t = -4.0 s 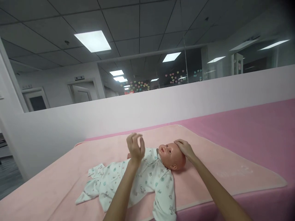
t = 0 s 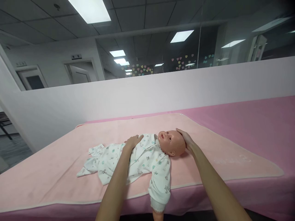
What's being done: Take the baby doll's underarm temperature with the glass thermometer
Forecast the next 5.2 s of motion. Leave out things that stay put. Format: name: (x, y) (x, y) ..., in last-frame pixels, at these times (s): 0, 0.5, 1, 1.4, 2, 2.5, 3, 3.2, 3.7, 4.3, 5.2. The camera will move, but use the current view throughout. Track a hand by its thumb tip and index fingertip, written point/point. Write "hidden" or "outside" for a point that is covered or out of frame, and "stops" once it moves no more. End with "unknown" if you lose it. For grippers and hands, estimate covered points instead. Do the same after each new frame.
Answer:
blue-capped glass thermometer: hidden hidden hidden hidden (166, 146) (184, 167) (188, 169) stops
left hand: (143, 135)/(140, 140) (146, 132)/(149, 130) (144, 131)/(145, 131) unknown
right hand: (176, 129)/(172, 132) (175, 129)/(173, 132) (169, 130)/(165, 131) (155, 134)/(154, 138) (184, 149)/(178, 147) (186, 158)/(184, 157) (156, 145)/(151, 145) (156, 143)/(152, 141) (155, 143)/(152, 141) (156, 142)/(154, 139) (154, 144)/(152, 142)

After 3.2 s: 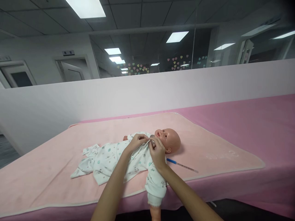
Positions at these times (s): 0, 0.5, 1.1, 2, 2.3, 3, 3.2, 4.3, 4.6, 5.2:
right hand: (152, 142)/(148, 140) (152, 142)/(149, 140) (152, 141)/(151, 138) (151, 143)/(148, 141) (150, 145)/(148, 143) (150, 147)/(150, 146) (149, 146)/(150, 145) (152, 141)/(149, 143) stops

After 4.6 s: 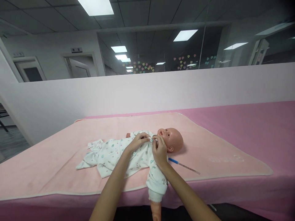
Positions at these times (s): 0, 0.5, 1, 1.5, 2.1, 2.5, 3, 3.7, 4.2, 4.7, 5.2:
left hand: (150, 140)/(152, 140) (150, 139)/(153, 139) (151, 140)/(154, 137) (151, 139)/(154, 138) (151, 142)/(153, 138) (139, 143)/(142, 136) (139, 143)/(142, 138) (141, 145)/(140, 144) (140, 146)/(139, 139) (134, 149)/(135, 145) (126, 153)/(128, 151)
right hand: (155, 140)/(152, 139) (154, 139)/(151, 139) (153, 140)/(151, 137) (154, 140)/(151, 138) (153, 139)/(155, 134) (143, 143)/(138, 141) (142, 145)/(140, 145) (144, 143)/(140, 142) (144, 143)/(140, 141) (142, 143)/(139, 144) (134, 149)/(132, 147)

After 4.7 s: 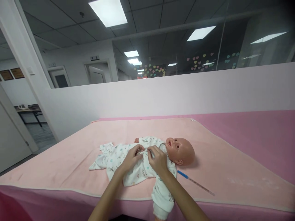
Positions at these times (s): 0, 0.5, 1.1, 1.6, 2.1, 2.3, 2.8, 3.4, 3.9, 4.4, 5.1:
left hand: (142, 156)/(143, 152) (134, 159)/(136, 156) (133, 160)/(136, 155) (134, 162)/(134, 165) (137, 163)/(137, 156) (136, 162)/(137, 159) (135, 160)/(135, 156) (136, 161)/(138, 159) (135, 161)/(139, 159) (135, 162)/(138, 161) (134, 162)/(136, 163)
right hand: (150, 151)/(147, 151) (142, 156)/(140, 153) (140, 163)/(138, 162) (141, 158)/(139, 159) stops

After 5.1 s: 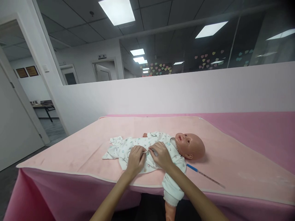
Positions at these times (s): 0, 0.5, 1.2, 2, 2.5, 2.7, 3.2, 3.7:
blue-capped glass thermometer: (206, 176) (206, 176) (208, 173) (207, 173) (170, 122) (163, 130) (182, 131) (171, 141)
left hand: (144, 154)/(146, 154) (139, 150)/(140, 153) (148, 154)/(150, 153) stops
right hand: (151, 150)/(149, 152) (153, 150)/(150, 151) (217, 174)/(216, 175) (199, 164)/(203, 176) (172, 111)/(168, 118) (175, 109)/(170, 112) (195, 114)/(187, 119) (189, 122)/(181, 126)

